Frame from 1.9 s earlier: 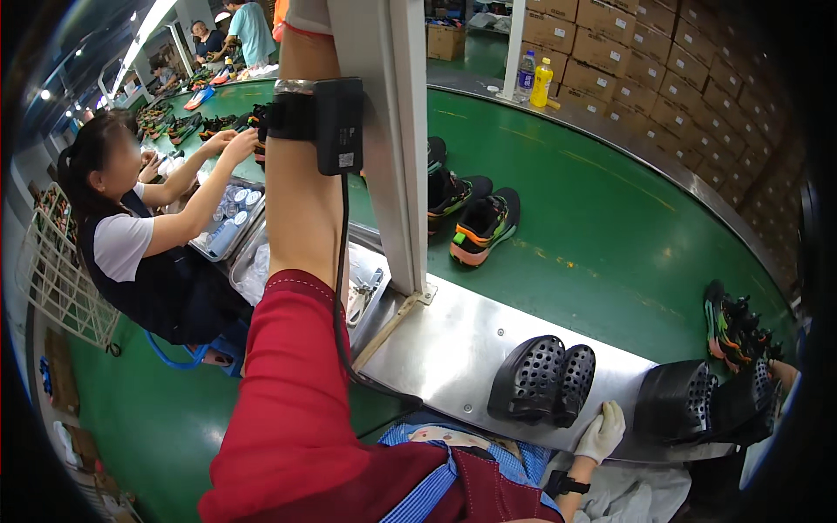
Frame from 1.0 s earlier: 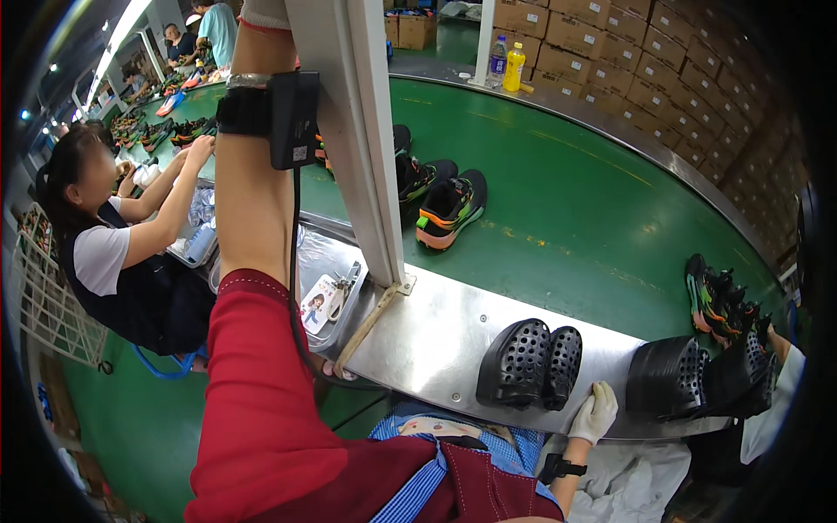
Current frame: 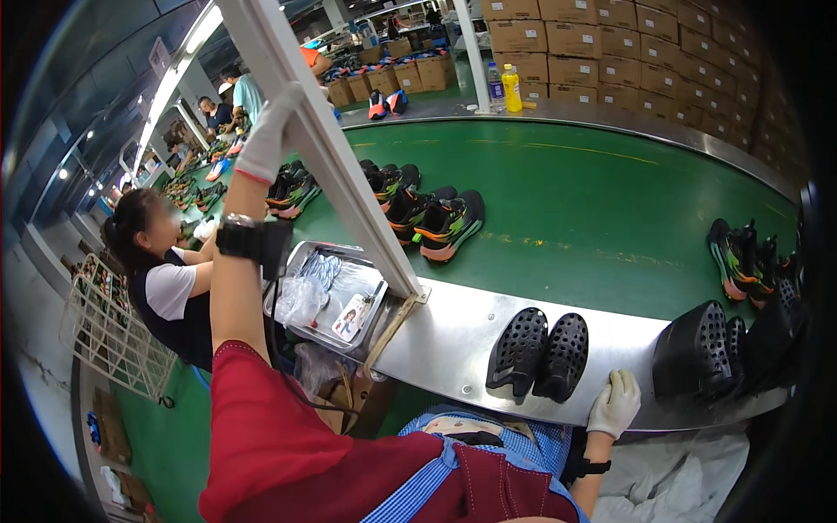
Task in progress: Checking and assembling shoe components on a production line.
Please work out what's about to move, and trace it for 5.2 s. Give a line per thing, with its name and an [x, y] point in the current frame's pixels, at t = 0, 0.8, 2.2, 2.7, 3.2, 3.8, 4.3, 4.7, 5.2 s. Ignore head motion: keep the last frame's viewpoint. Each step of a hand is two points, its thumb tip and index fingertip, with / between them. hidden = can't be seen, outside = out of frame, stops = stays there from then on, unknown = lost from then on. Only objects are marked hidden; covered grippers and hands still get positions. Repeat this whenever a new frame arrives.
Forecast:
left hand: [289, 82]/[315, 77] [289, 26]/[285, 2] unknown
right hand: [613, 389]/[615, 377] [626, 385]/[627, 374] [650, 362]/[652, 352] [634, 366]/[635, 355] [586, 369]/[598, 343] [603, 381]/[611, 366] [580, 382]/[585, 363] [589, 369]/[594, 353] [594, 371]/[597, 357]

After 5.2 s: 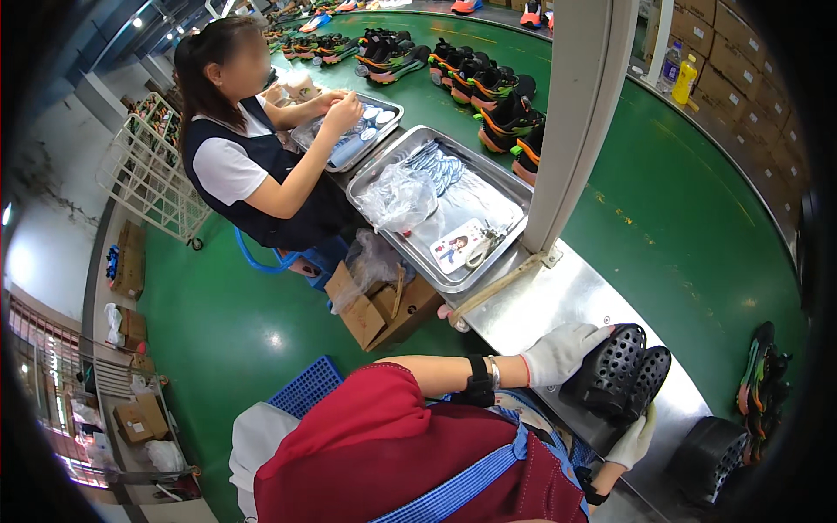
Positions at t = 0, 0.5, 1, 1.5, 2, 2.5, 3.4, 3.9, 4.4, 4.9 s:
black sneaker with green and orange trim: [757, 363] [757, 363] [757, 363] [757, 363] [757, 363] [757, 363] [757, 363] [757, 363] [757, 363] [746, 329]
black sneaker with green and orange trim: [765, 377] [765, 377] [765, 377] [765, 377] [765, 377] [765, 377] [765, 377] [765, 377] [765, 377] [767, 347]
left hand: [583, 352]/[609, 323] [584, 352]/[610, 323] [591, 340]/[612, 322] [625, 290]/[634, 281] [633, 295]/[643, 292] [631, 295]/[640, 294] [632, 296]/[642, 296] [636, 289]/[641, 288] [640, 280]/[645, 282] [633, 288]/[635, 285]
right hand: [642, 416]/[649, 403] [639, 418]/[646, 407] [638, 421]/[648, 408] [631, 421]/[642, 408] [640, 420]/[649, 410] [638, 419]/[648, 408] [637, 423]/[648, 411] [656, 415]/[659, 405] [773, 323]/[771, 325] [752, 360]/[759, 377]

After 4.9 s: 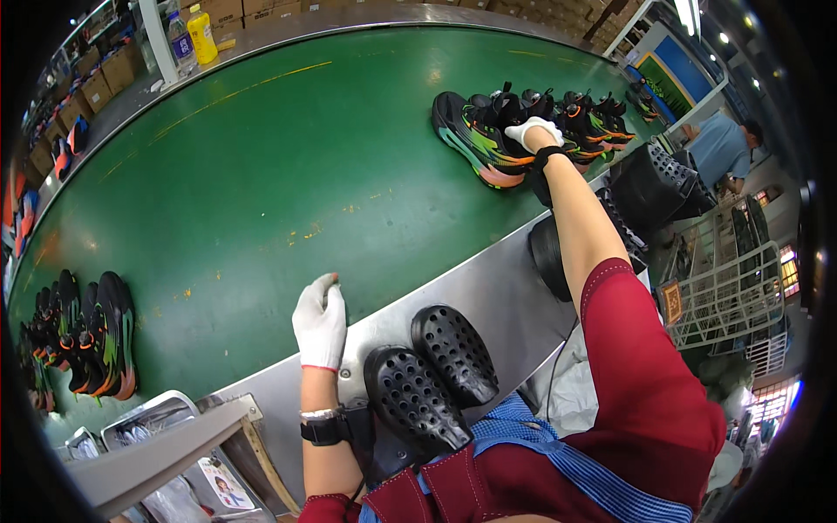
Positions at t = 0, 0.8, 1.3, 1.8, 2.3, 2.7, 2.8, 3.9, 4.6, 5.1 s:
black sneaker with green and orange trim: [477, 140] [410, 174] [361, 227] [356, 240] [344, 248] [345, 236] [340, 240] [353, 246] [319, 271] [319, 271]
black sneaker with green and orange trim: [521, 120] [481, 154] [411, 174] [415, 181] [400, 186] [404, 178] [401, 175] [409, 177] [331, 193] [331, 193]
left hand: [331, 289]/[331, 278] [342, 279]/[336, 271] [361, 313]/[342, 288] [448, 422]/[431, 378] [457, 422]/[443, 375] [458, 415]/[443, 368] [459, 414]/[443, 366] [469, 406]/[451, 359] [449, 413]/[410, 363] [348, 308]/[326, 254]
right hand: [510, 133]/[532, 129] [439, 150]/[448, 143] [415, 199]/[411, 174] [415, 255]/[417, 224] [412, 258]/[416, 231] [410, 247]/[415, 221] [408, 251]/[412, 224] [404, 253]/[411, 229] [509, 372]/[495, 348] [622, 322]/[620, 305]

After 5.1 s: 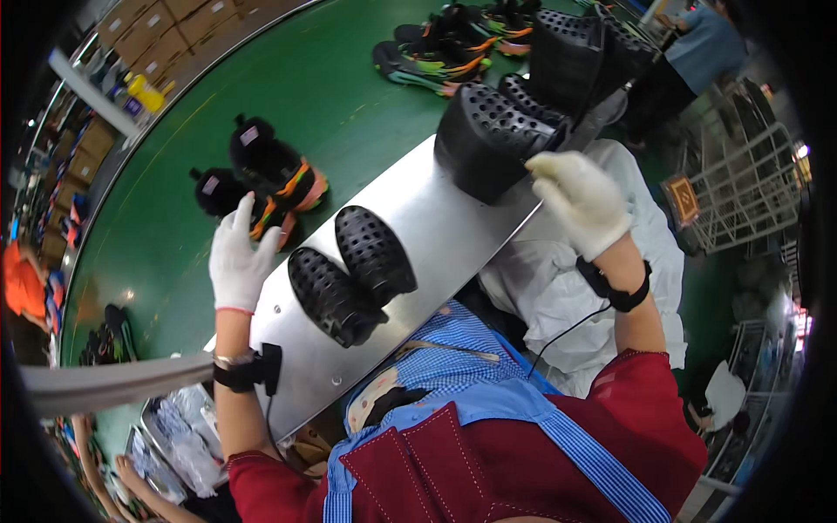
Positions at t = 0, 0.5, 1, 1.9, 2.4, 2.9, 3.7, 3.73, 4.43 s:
black sneaker with green and orange trim: [233, 200] [250, 173] [245, 170] [245, 170] [248, 200] [240, 207] [230, 216] [230, 219] [213, 253]
black perforated shoe insert: [504, 124] [512, 118] [361, 132] [226, 225] [213, 209] hidden hidden hidden hidden
left hand: [276, 231]/[251, 195] [313, 176]/[303, 167] [270, 172]/[283, 135] [224, 238]/[242, 224] [281, 237]/[271, 236] [287, 251]/[283, 251] [281, 253]/[287, 249] [280, 254]/[285, 251] [235, 295]/[230, 291]
right hand: [540, 189]/[532, 171] [567, 151]/[550, 129] [490, 177]/[467, 142] [251, 246]/[276, 214] [234, 199]/[251, 183] [234, 216]/[235, 210] [221, 213]/[223, 211] [220, 214]/[223, 212] [356, 197]/[374, 185]

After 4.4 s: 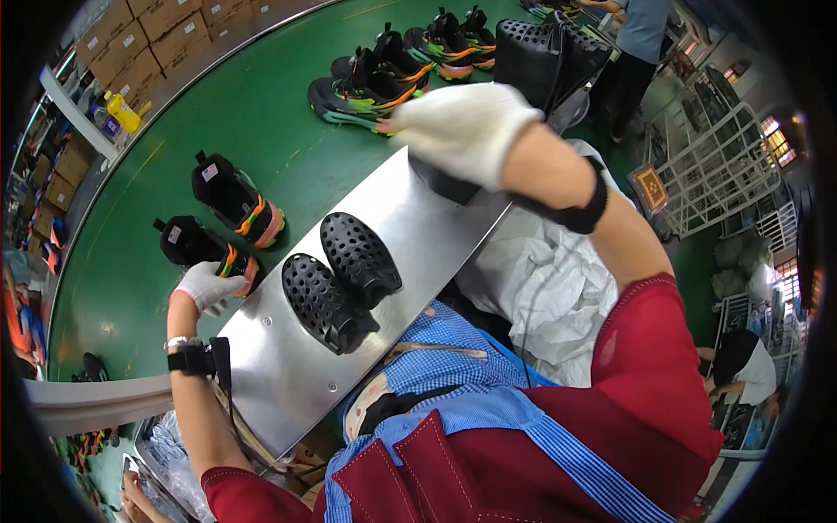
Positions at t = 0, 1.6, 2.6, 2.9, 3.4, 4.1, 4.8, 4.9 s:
black sneaker with green and orange trim: [207, 252] [201, 260] [185, 287] [182, 293] [182, 286] [162, 306] stops
black sneaker with green and orange trim: [238, 200] [238, 200] [238, 200] [238, 200] [238, 200] [225, 222] [189, 230] [189, 230]
black perforated shoe insert: hidden [513, 106] [412, 217] [410, 218] [410, 217] [328, 188] [209, 282] [208, 283]
left hand: [244, 281]/[234, 282] [222, 279]/[220, 277] [213, 307]/[210, 318] [206, 300]/[204, 304] [200, 290]/[198, 290] [254, 251]/[244, 244] [212, 292]/[220, 254] [211, 292]/[216, 255]
right hand: [408, 142]/[417, 138] [550, 139]/[551, 97] [429, 240]/[438, 222] [426, 250]/[435, 228] [423, 248]/[432, 226] [379, 225]/[371, 200] [251, 311]/[251, 274] [247, 307]/[254, 271]

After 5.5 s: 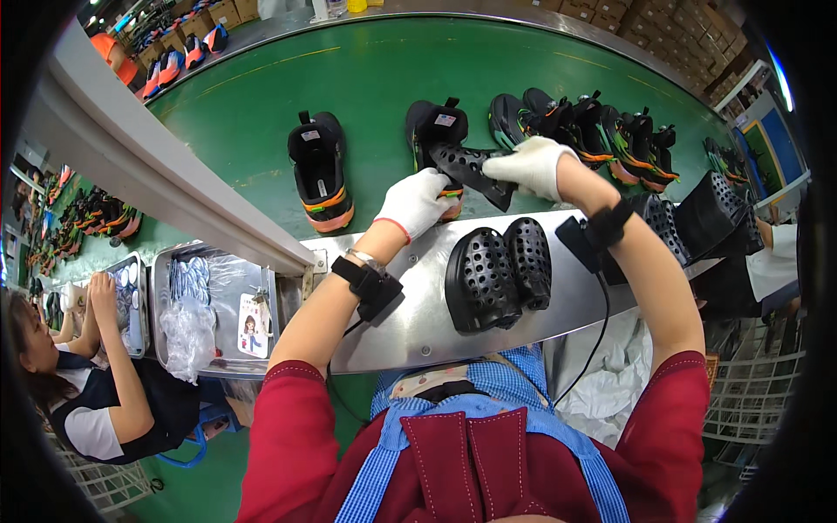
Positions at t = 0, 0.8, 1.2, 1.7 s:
black sneaker with green and orange trim: [434, 141] [426, 138] [428, 138] [416, 141]
left hand: [460, 199]/[450, 191] [468, 203]/[452, 198] [458, 214]/[443, 216] [451, 216]/[443, 215]
right hand: [491, 171]/[524, 187] [442, 157]/[450, 157] [436, 163]/[433, 157] [437, 151]/[432, 147]

